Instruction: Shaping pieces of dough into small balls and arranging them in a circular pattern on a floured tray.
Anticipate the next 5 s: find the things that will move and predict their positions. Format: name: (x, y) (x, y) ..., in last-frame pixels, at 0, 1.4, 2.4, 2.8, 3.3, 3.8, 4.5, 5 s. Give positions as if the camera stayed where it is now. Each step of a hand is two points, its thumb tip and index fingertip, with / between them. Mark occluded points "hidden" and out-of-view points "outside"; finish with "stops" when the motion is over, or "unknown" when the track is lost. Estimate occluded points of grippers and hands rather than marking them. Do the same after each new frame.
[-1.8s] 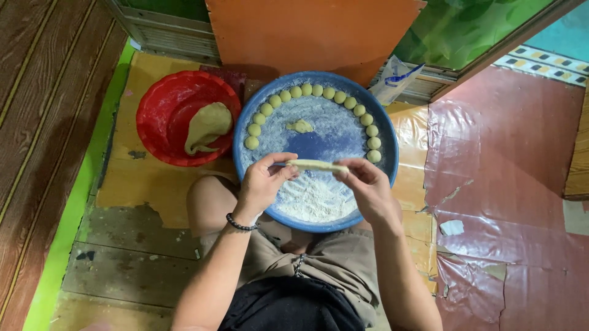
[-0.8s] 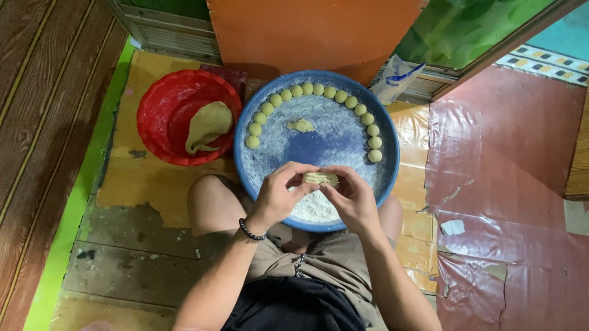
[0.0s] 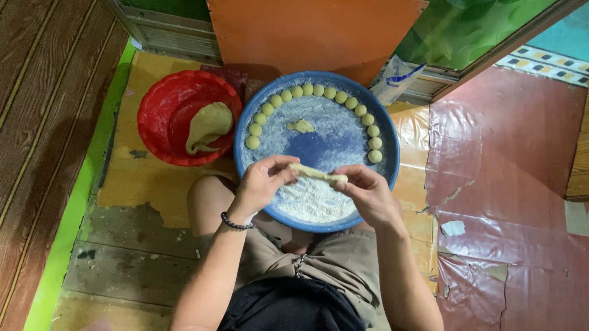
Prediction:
small piece of pale yellow dough: (317, 174) (317, 174) (311, 163) (324, 174) (318, 181) (315, 175) (312, 166) (317, 161)
left hand: (298, 173)/(300, 163) (309, 179)/(310, 165) (314, 176)/(305, 157) (318, 186)/(315, 157) (310, 187)/(313, 172) (296, 175)/(299, 162) (308, 170)/(311, 158) (314, 177)/(310, 152)
right hand: (333, 182)/(335, 168) (325, 183)/(325, 167) (317, 184)/(318, 166) (322, 182)/(327, 162) (330, 190)/(327, 174) (334, 182)/(337, 170) (311, 185)/(323, 158) (325, 176)/(334, 159)

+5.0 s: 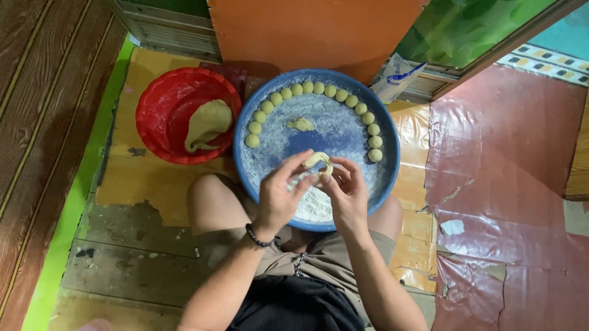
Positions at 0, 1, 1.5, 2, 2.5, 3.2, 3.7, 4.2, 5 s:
small piece of pale yellow dough: (318, 161) (319, 179) (321, 179) (320, 181) (314, 174) (312, 170) (321, 182) (322, 179) (313, 176)
left hand: (315, 177)/(311, 152) (315, 188)/(316, 165) (313, 186)/(314, 171) (309, 183)/(308, 173) (295, 176)/(296, 164) (316, 177)/(308, 162) (316, 187)/(315, 170) (314, 185)/(311, 170) (294, 172)/(293, 164)
right hand: (326, 176)/(335, 158) (322, 188)/(324, 171) (324, 185)/(324, 171) (323, 186)/(320, 175) (331, 185)/(332, 172) (318, 186)/(320, 166) (319, 191)/(321, 171) (324, 184)/(327, 169) (337, 177)/(335, 168)

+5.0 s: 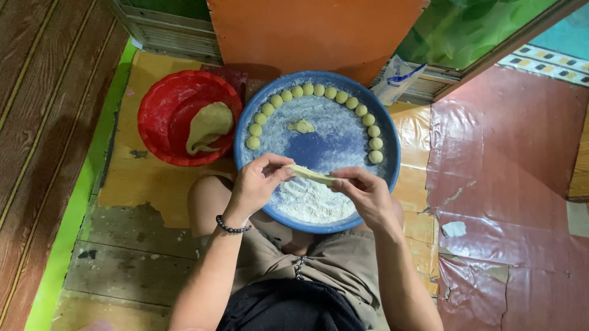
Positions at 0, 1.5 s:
left hand: (294, 172)/(293, 163) (312, 180)/(307, 160)

